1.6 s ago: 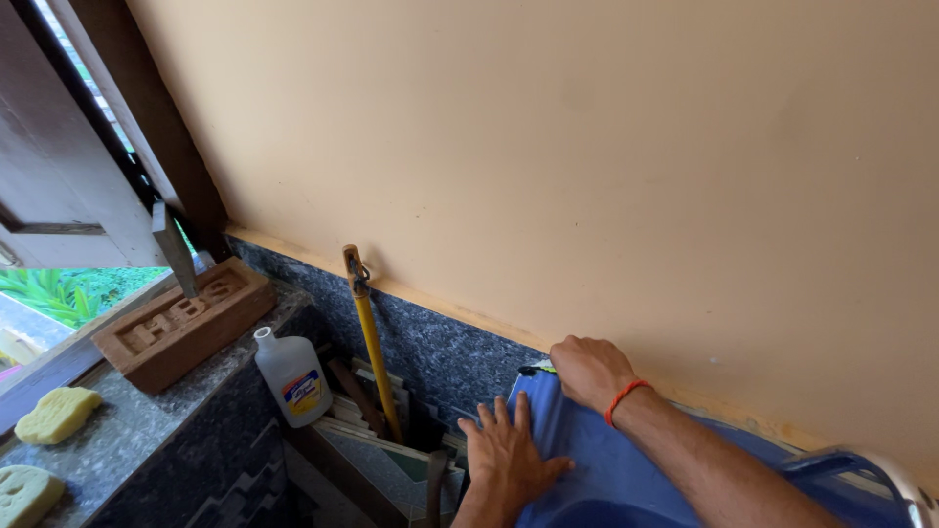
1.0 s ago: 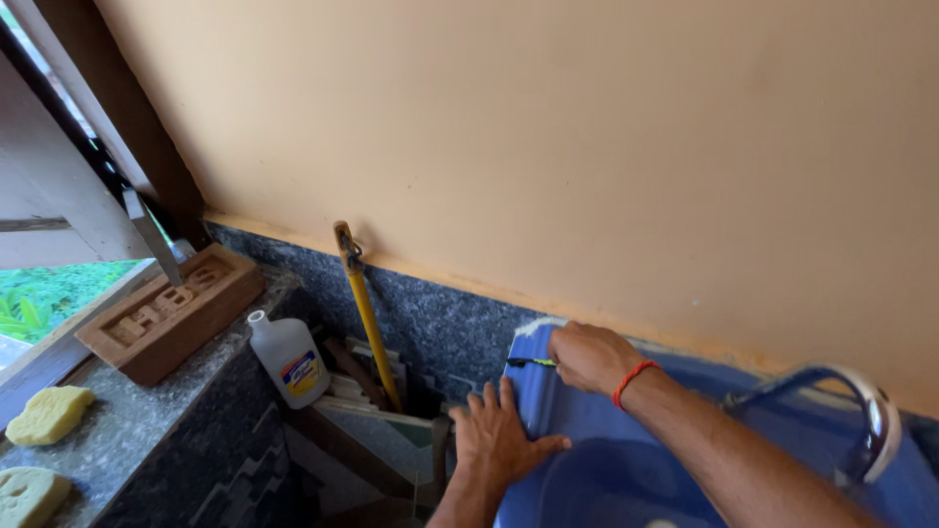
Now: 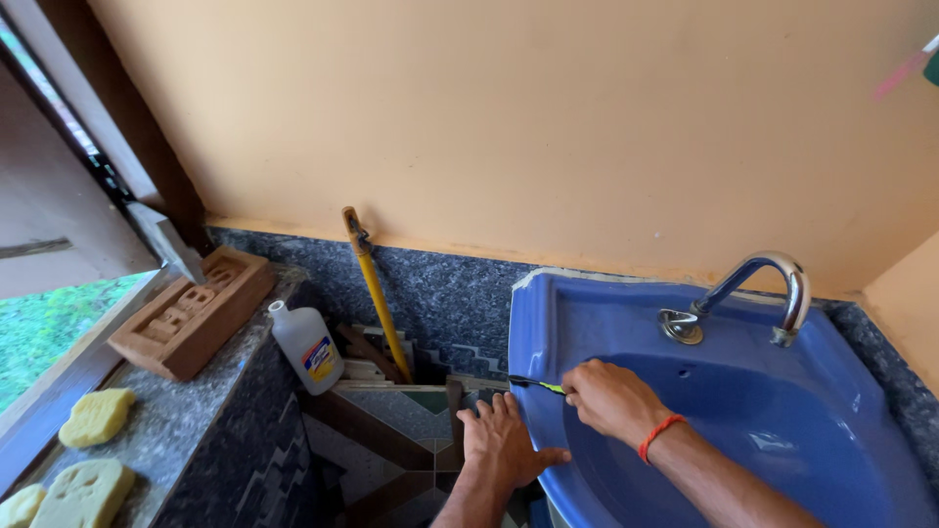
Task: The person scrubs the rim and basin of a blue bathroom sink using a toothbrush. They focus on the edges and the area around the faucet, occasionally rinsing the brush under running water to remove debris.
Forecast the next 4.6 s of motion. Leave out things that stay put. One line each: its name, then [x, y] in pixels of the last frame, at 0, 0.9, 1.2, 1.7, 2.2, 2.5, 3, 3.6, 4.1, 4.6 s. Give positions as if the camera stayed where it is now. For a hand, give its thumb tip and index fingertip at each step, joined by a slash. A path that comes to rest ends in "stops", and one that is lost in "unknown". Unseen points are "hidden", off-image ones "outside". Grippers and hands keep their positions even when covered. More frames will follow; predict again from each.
green and black toothbrush: [553, 387] [576, 477] [589, 496] outside outside outside [591, 501] [577, 463] [570, 434] [590, 397]
left hand: [568, 463]/[500, 398] [535, 496]/[526, 431] [531, 513]/[530, 448] outside/[550, 462] outside/[560, 470] outside/[561, 459] [555, 492]/[542, 422] [549, 465]/[541, 384] [543, 485]/[553, 375] [550, 482]/[571, 369]
right hand: [574, 397]/[574, 399] [595, 494]/[588, 481] [608, 518]/[608, 511] outside outside outside outside [583, 487]/[588, 486] [575, 454]/[582, 454] [595, 415]/[602, 418]

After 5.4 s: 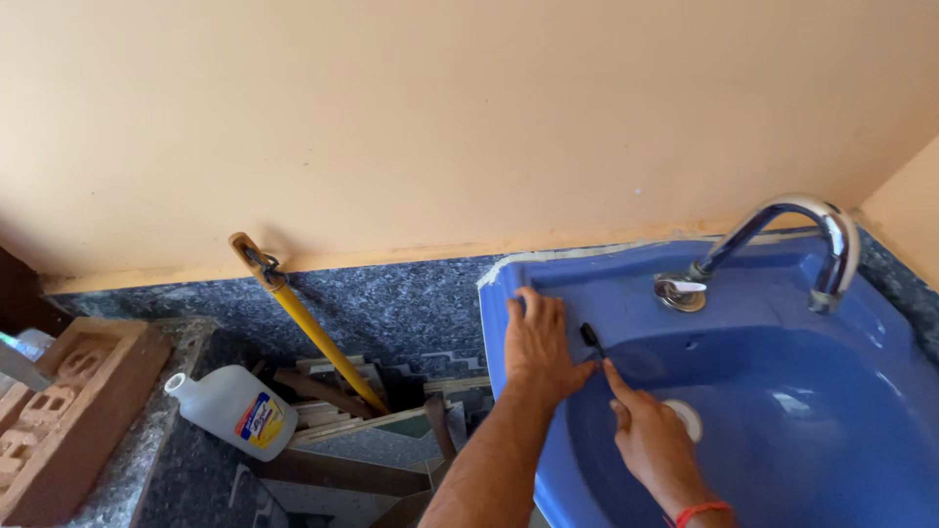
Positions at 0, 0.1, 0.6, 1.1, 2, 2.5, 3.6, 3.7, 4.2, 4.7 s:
green and black toothbrush: [605, 358] [602, 349] [626, 328] [596, 324] [648, 314] [620, 327] [666, 312] [668, 314] [687, 317] [647, 325]
left hand: [595, 368]/[552, 297] [590, 369]/[547, 300] [600, 368]/[557, 293] [603, 366]/[569, 273] [604, 366]/[581, 279] [603, 366]/[586, 285] [603, 362]/[586, 283] [604, 361]/[586, 281] [617, 363]/[599, 279] [617, 363]/[599, 278]
right hand: [608, 400]/[604, 353] [614, 401]/[613, 358] [640, 372]/[632, 334] [615, 368]/[602, 321] [653, 359]/[651, 311] [629, 370]/[626, 332] [685, 363]/[671, 317] [683, 367]/[672, 318] [696, 361]/[696, 326] [656, 367]/[656, 336]

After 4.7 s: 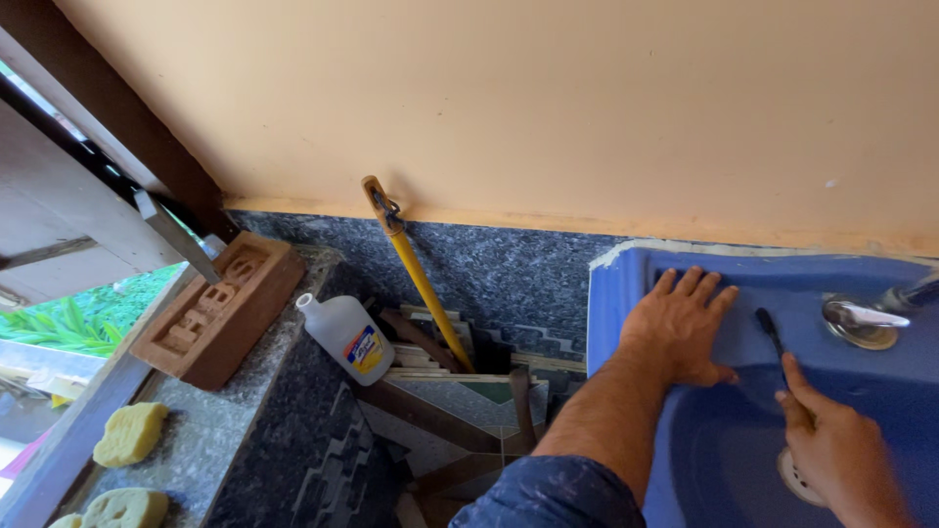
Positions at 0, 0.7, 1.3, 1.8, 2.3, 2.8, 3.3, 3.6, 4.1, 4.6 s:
green and black toothbrush: [781, 351] [855, 371] [832, 377] [792, 371] [787, 363] [802, 353] [820, 347] [824, 350] [819, 351] [817, 343]
left hand: [733, 385]/[731, 283] [737, 386]/[731, 279] [735, 388]/[727, 282] [728, 387]/[722, 280] [728, 387]/[720, 279] [730, 385]/[721, 278] [736, 379]/[719, 273] [740, 371]/[720, 269] [740, 367]/[716, 268] [730, 362]/[711, 269]
right hand: [782, 402]/[789, 366] [843, 409]/[858, 382] [816, 418]/[830, 388] [788, 416]/[799, 379] [784, 405]/[796, 370] [793, 397]/[804, 363] [810, 382]/[820, 350] [813, 386]/[822, 353] stops

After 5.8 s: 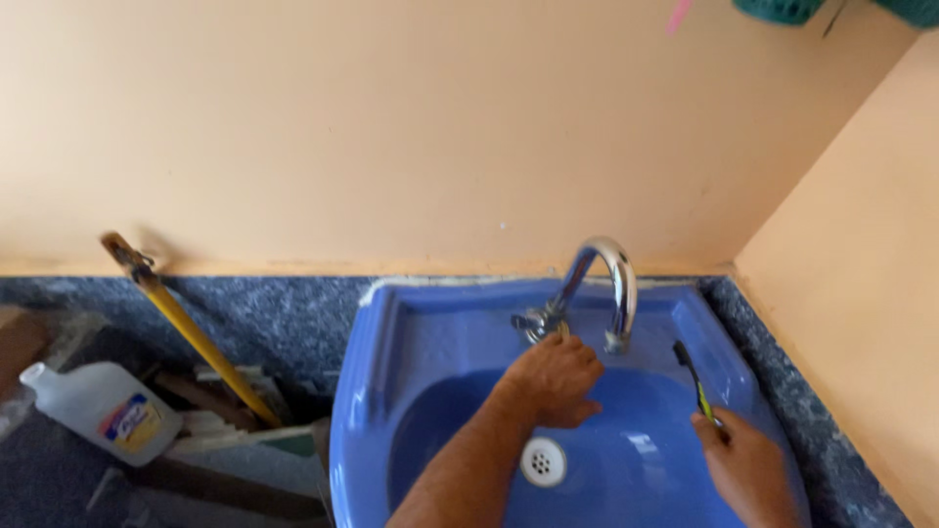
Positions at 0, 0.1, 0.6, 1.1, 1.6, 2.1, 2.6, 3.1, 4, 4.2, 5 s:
green and black toothbrush: [701, 393] [708, 383] [747, 277] outside outside outside outside outside outside [874, 362] [631, 468]
left hand: [594, 414]/[583, 375] [592, 412]/[583, 374] [548, 350]/[525, 328] [517, 132]/[494, 94] outside outside outside outside [877, 319]/[921, 223] [765, 333]/[784, 239] [475, 409]/[481, 327]
right hand: [695, 418]/[704, 412] [699, 408]/[712, 410] [718, 302]/[720, 328] [773, 32]/[770, 92] outside outside outside outside outside [848, 381]/[843, 392] [620, 455]/[608, 459]

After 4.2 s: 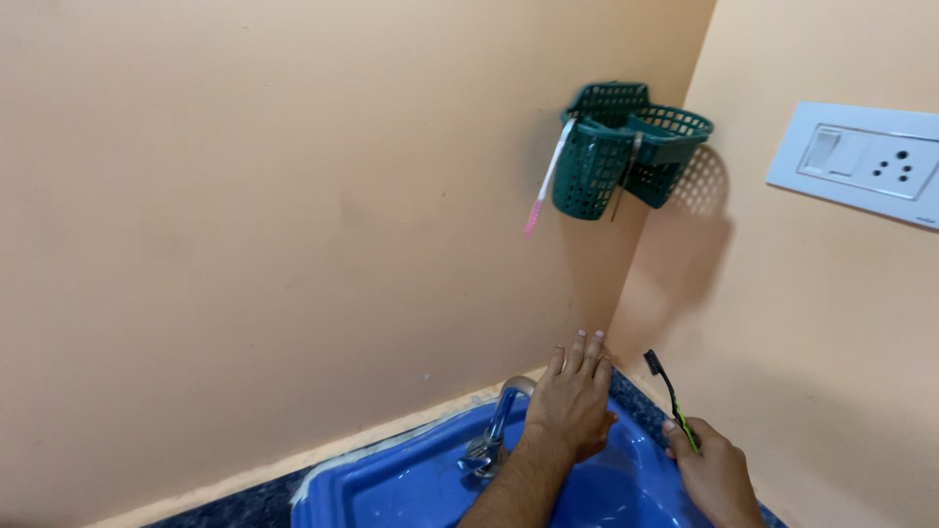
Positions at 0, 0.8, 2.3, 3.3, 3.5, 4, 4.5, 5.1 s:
green and black toothbrush: [676, 408] outside outside [430, 520] [444, 520] [477, 517] [470, 519] outside
left hand: [615, 417]/[602, 354] outside/[430, 485] outside/[394, 522] outside outside outside outside outside
right hand: [669, 426]/[671, 433] outside outside outside outside outside outside outside

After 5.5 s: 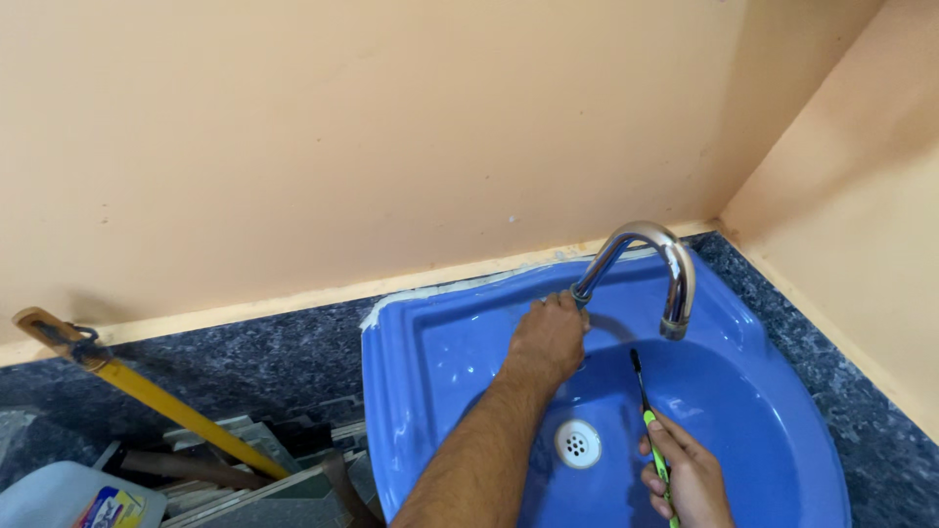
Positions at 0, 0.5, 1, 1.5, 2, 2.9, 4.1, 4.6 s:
green and black toothbrush: [648, 417] [647, 415] [642, 435] [627, 441] [547, 375] [549, 365] [512, 365] [504, 355]
left hand: [578, 339]/[566, 304] [579, 309]/[561, 312] [579, 310]/[559, 311] [560, 323]/[554, 284] [476, 396]/[455, 338] [470, 404]/[446, 342] stops
right hand: [654, 424]/[643, 412] [655, 421]/[637, 408] [652, 445]/[635, 430] [636, 447]/[625, 434] [552, 403]/[550, 361] [551, 398]/[549, 362] [518, 394]/[512, 360] [513, 380]/[508, 357]

